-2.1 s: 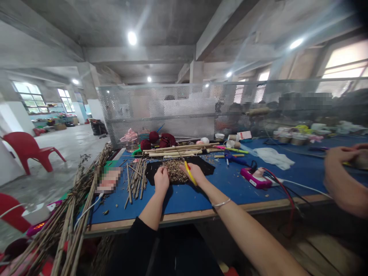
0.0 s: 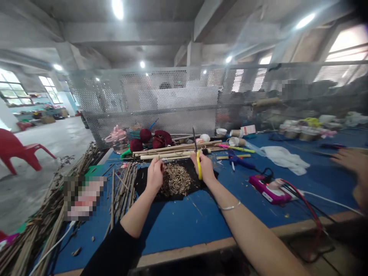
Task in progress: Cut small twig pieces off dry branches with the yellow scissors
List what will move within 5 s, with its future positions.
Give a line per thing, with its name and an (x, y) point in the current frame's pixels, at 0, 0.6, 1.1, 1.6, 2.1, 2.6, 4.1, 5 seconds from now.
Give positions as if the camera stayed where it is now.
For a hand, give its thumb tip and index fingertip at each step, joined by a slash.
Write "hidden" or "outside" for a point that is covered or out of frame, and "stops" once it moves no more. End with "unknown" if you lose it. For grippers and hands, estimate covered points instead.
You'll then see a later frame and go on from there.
yellow-handled scissors: (198, 156) (181, 172) stops
right hand: (191, 156)/(194, 162) (176, 179)/(179, 170) (173, 183)/(177, 171) (173, 184)/(179, 175) (173, 183)/(180, 174) (173, 182)/(180, 175) (173, 182)/(179, 174) (175, 179)/(183, 176)

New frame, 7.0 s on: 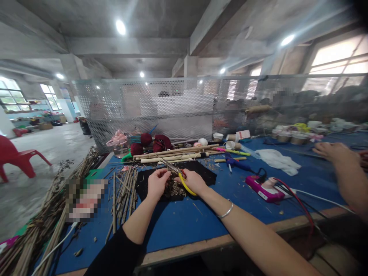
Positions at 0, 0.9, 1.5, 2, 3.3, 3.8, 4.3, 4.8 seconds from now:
right hand: (175, 179)/(183, 178) (173, 183)/(180, 175) (172, 182)/(179, 176) (174, 180)/(180, 178) (175, 182)/(180, 173) (174, 183)/(178, 171) (174, 181)/(180, 175) (175, 176)/(182, 173)

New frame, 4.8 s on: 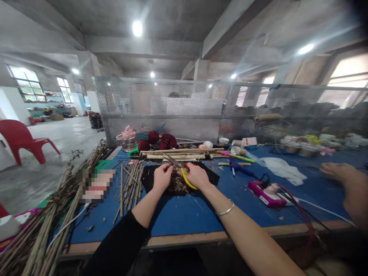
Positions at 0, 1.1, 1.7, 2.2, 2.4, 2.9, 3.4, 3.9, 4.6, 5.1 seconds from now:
yellow-handled scissors: (182, 170) (196, 160) (195, 162) (185, 173) (185, 173) (183, 174) stops
short dry twig: (172, 166) hidden (176, 158) (176, 169) (177, 169) (178, 171) stops
left hand: (173, 167)/(174, 166) (169, 168)/(171, 165) (177, 160)/(175, 157) (178, 166)/(175, 163) (178, 169)/(175, 165) (178, 172)/(177, 168) (176, 171)/(176, 169) (175, 169)/(173, 166) (178, 170)/(178, 168) (174, 171)/(177, 170)
right hand: (179, 173)/(187, 171) (191, 160)/(196, 163) (191, 163)/(195, 165) (182, 177)/(188, 169) (180, 178)/(187, 169) (178, 181)/(186, 171) (177, 182)/(185, 175) stops

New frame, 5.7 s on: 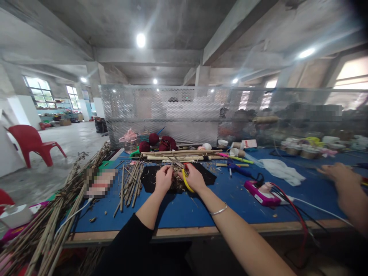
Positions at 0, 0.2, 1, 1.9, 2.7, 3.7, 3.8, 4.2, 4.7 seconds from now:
yellow-handled scissors: (183, 172) (185, 170) (182, 173) (178, 175) (179, 180) (179, 179) (179, 180) (178, 179) (181, 178)
short dry twig: hidden hidden (172, 168) (172, 171) (170, 175) (171, 175) (171, 176) (170, 175) (170, 173)
right hand: (181, 173)/(183, 169) (183, 174)/(183, 171) (178, 177)/(182, 171) (173, 181)/(180, 175) (174, 181)/(182, 181) (174, 184)/(182, 177) (174, 184)/(182, 177) (174, 183)/(183, 180) (176, 180)/(185, 178)

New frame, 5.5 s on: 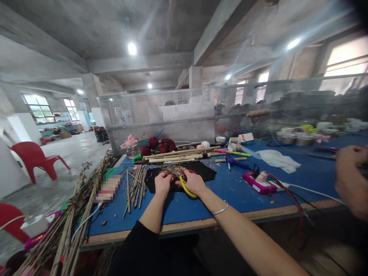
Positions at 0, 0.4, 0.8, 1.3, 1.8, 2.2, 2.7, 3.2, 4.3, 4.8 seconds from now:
left hand: (173, 174)/(173, 172) (173, 172)/(174, 172) (173, 172)/(175, 174) (172, 173)/(175, 177) (170, 171)/(172, 173) (169, 173)/(172, 176) (170, 173)/(174, 177) (170, 173)/(173, 178) (168, 173)/(165, 170) (140, 175)/(137, 175)

